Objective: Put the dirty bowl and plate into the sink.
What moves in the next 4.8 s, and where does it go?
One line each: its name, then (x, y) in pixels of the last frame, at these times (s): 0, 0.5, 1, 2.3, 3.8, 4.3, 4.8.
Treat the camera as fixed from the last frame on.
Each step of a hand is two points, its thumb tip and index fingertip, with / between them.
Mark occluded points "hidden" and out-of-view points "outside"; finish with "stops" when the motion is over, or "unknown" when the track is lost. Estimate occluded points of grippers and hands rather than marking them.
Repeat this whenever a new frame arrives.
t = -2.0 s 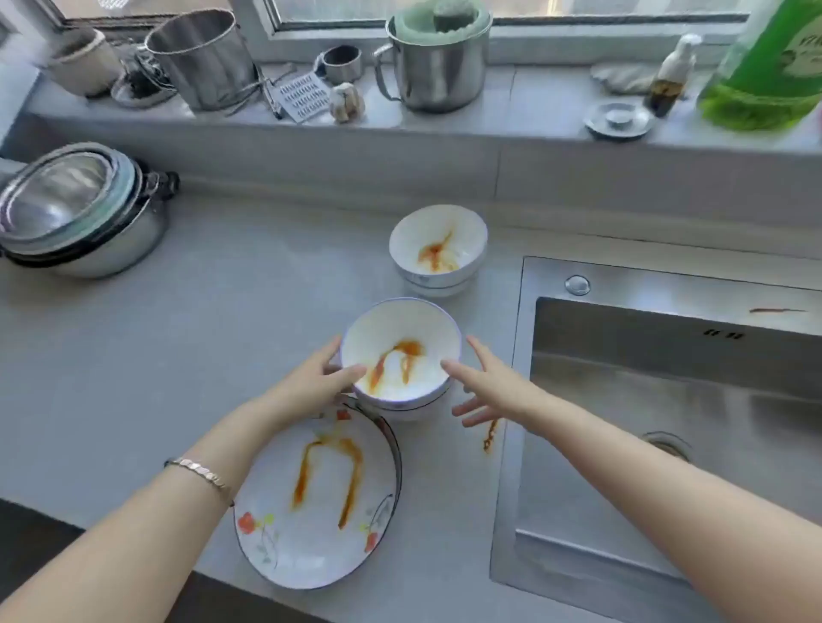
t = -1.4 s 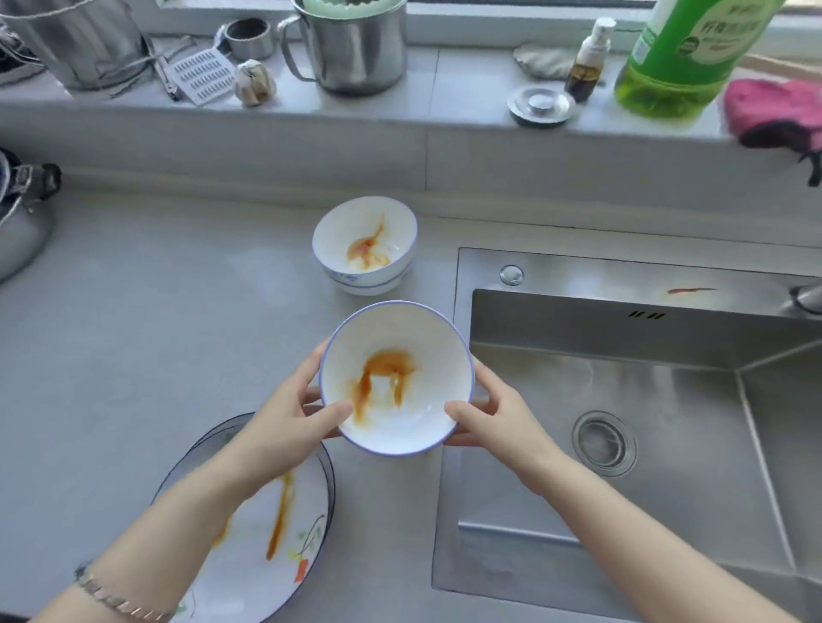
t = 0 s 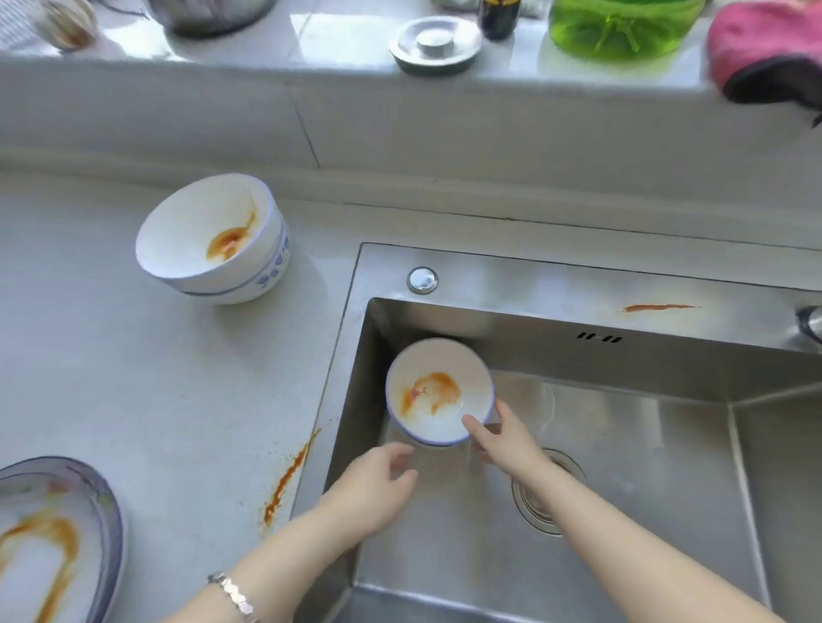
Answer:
white bowl with blue pattern: (208, 231) (208, 231) (212, 248) (489, 553) (544, 419) stops
white bowl with blue pattern: (250, 279) (250, 279) hidden (426, 549) (500, 451) stops
white floral plate: (39, 559) (39, 559) (39, 559) (39, 559) (39, 559) (34, 592) (60, 600)
white floral plate: (109, 520) (109, 520) (109, 520) (109, 520) (109, 520) (109, 520) (143, 462)
left hand: (415, 463)/(414, 436) (105, 267)/(91, 255) (173, 294)/(160, 248) (409, 559)/(383, 510) (412, 516)/(419, 484) outside outside
right hand: (460, 420)/(473, 399) (224, 253)/(286, 250) (234, 290)/(277, 248) (539, 563)/(520, 517) (536, 506)/(536, 512) (98, 559)/(155, 503) (142, 581)/(160, 511)

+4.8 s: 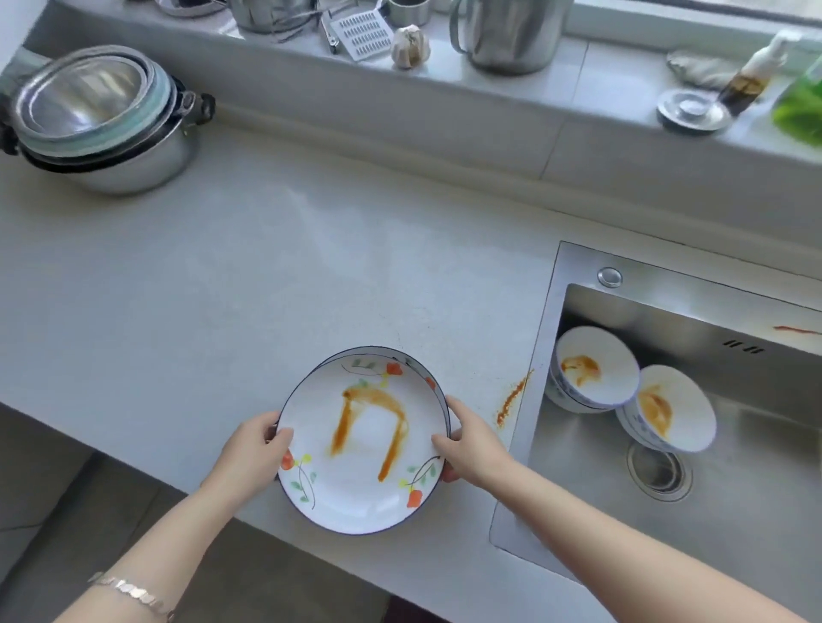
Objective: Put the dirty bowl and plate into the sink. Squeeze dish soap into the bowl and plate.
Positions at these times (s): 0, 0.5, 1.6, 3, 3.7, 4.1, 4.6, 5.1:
white floral plate: (362, 443) (704, 490) (785, 485) hidden outside stops
white floral plate: (417, 365) (739, 398) (769, 422) hidden hidden hidden hidden hidden
green dish soap pump bottle: (803, 103) (803, 103) hidden outside outside (815, 565) outside outside
left hand: (283, 431)/(296, 442) (615, 439)/(642, 449) (724, 478)/(724, 464) (760, 83)/(745, 105) outside outside outside outside
right hand: (438, 437)/(430, 399) (794, 519)/(779, 470) outside outside outside outside outside outside

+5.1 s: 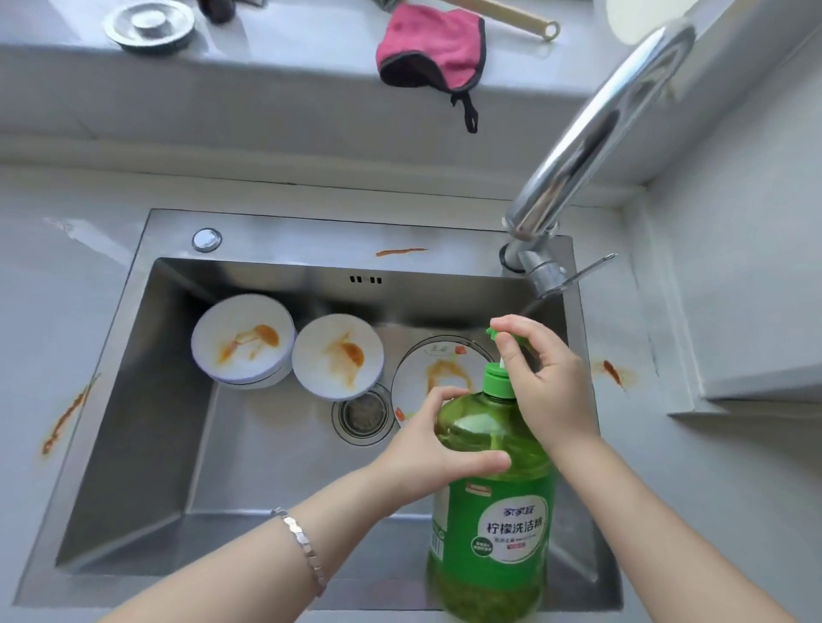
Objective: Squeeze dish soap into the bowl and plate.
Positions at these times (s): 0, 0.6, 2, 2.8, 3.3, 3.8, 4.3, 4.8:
green dish soap pump bottle: (492, 501) (487, 495) (321, 488) (185, 487) (191, 483) (207, 487) (286, 476) (320, 479)
left hand: (511, 466)/(480, 394) (502, 448)/(471, 391) (336, 434)/(324, 382) (193, 425)/(193, 376) (198, 419)/(198, 372) (219, 461)/(219, 383) (299, 460)/(279, 457) (326, 469)/(307, 467)
right hand: (501, 337)/(487, 327) (491, 341)/(483, 333) (340, 334)/(333, 329) (214, 319)/(207, 311) (225, 329)/(219, 322) (215, 334)/(203, 313) (273, 474)/(295, 420) (473, 456)/(491, 462)

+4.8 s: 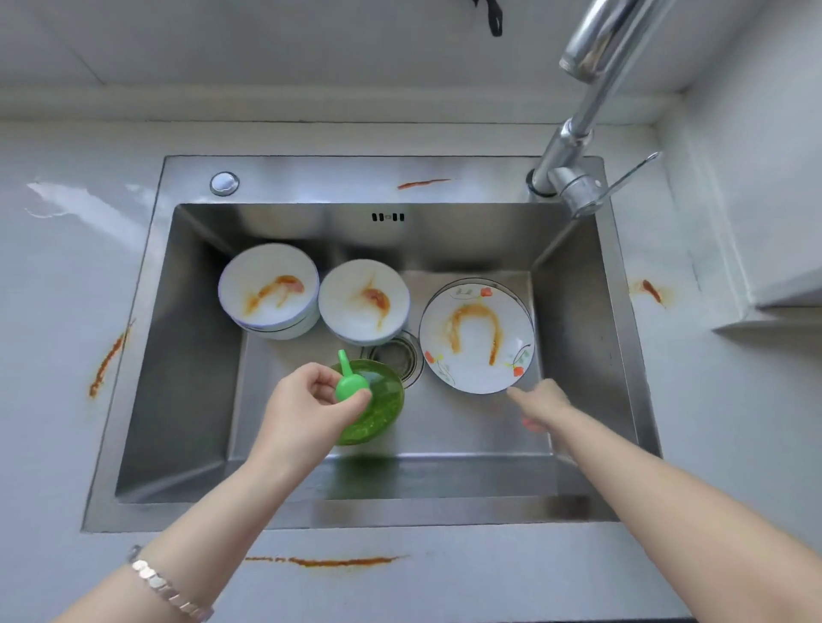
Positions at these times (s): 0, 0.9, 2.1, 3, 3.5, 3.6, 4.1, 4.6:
white floral plate: (477, 338) (489, 364) (446, 416) stops
green dish soap pump bottle: (362, 401) (350, 394) (405, 367) (479, 388) (495, 392) (497, 393) (502, 391) (505, 393)
left hand: (367, 391)/(349, 390) (341, 400)/(325, 392) (422, 343)/(406, 330) (482, 397)/(480, 266) (504, 346)/(488, 308) (506, 342)/(489, 307) (521, 333)/(495, 309) (523, 340)/(498, 309)
right hand: (508, 389)/(525, 396) (550, 389)/(534, 380) (397, 431)/(415, 302) (483, 401)/(483, 294) (552, 259)/(554, 202) (524, 221)/(514, 181) (498, 252)/(490, 237) (492, 260)/(490, 243)

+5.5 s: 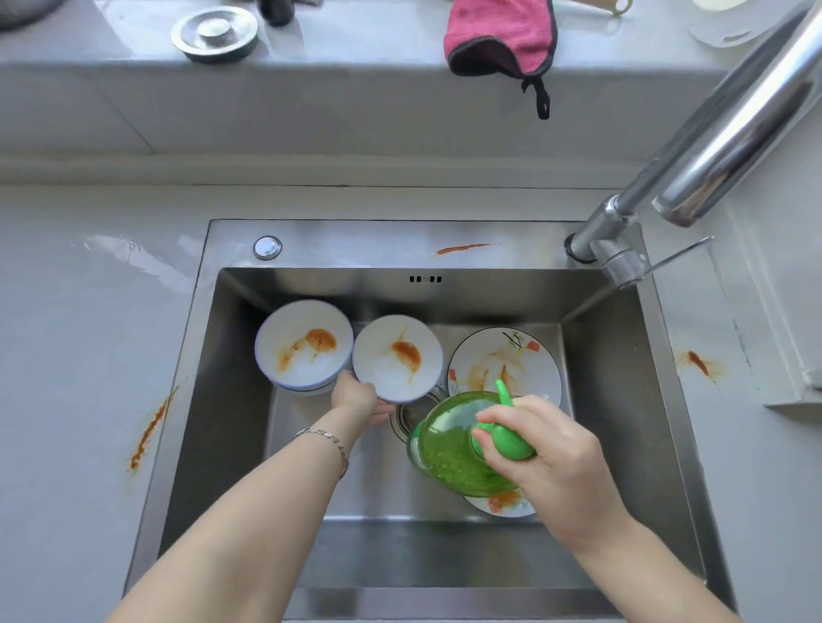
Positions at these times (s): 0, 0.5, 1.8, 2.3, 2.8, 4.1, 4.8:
white bowl with blue rim: (304, 344) (304, 344) (305, 344) (287, 465) (306, 483) (252, 471) (252, 471)
white bowl with blue pattern: (398, 358) (391, 377) (375, 492) stops
green dish soap pump bottle: (469, 443) (507, 436) (404, 427) (394, 443) (393, 447) (375, 478) (387, 479)
left hand: (367, 389)/(361, 379) (351, 413)/(351, 385) (272, 387)/(266, 361) (222, 465)/(256, 427) (257, 494)/(266, 465) (396, 436)/(378, 372) (409, 432)/(388, 381)
right hand: (478, 426)/(480, 416) (515, 418)/(521, 400) (422, 406)/(426, 381) (405, 417)/(410, 391) (403, 423)/(410, 401) (385, 304)/(382, 296) (396, 330)/(388, 326)

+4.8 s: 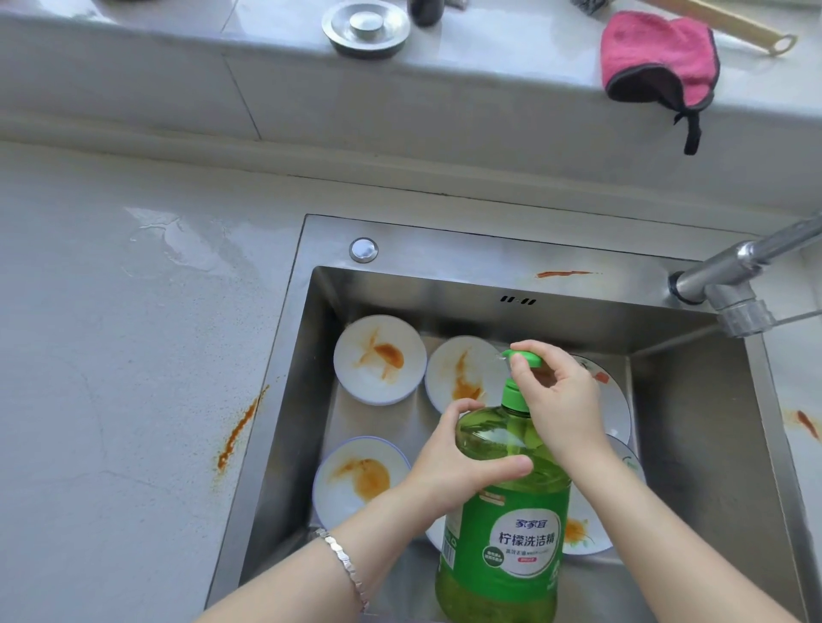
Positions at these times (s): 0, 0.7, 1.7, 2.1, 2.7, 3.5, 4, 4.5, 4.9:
white bowl with blue rim: (379, 360) (379, 360) (381, 360) (380, 359) (392, 378) (422, 496) (421, 561) stops
green dish soap pump bottle: (503, 516) (405, 516) (511, 421) (514, 397) (533, 415) (565, 455) (508, 462) (376, 523) (382, 522)
left hand: (536, 470)/(495, 408) (426, 456)/(399, 398) (375, 368)/(342, 365) (360, 387)/(332, 362) (362, 411)/(341, 366) (377, 505)/(379, 456) (512, 521)/(471, 367) (411, 486)/(381, 400) (404, 472)/(382, 400)
right hand: (513, 357)/(507, 352) (417, 342)/(410, 337) (548, 372)/(550, 329) (543, 371)/(557, 338) (583, 378)/(589, 349) (603, 405)/(606, 372) (531, 328)/(546, 288) (402, 333)/(399, 333) (400, 334)/(397, 337)

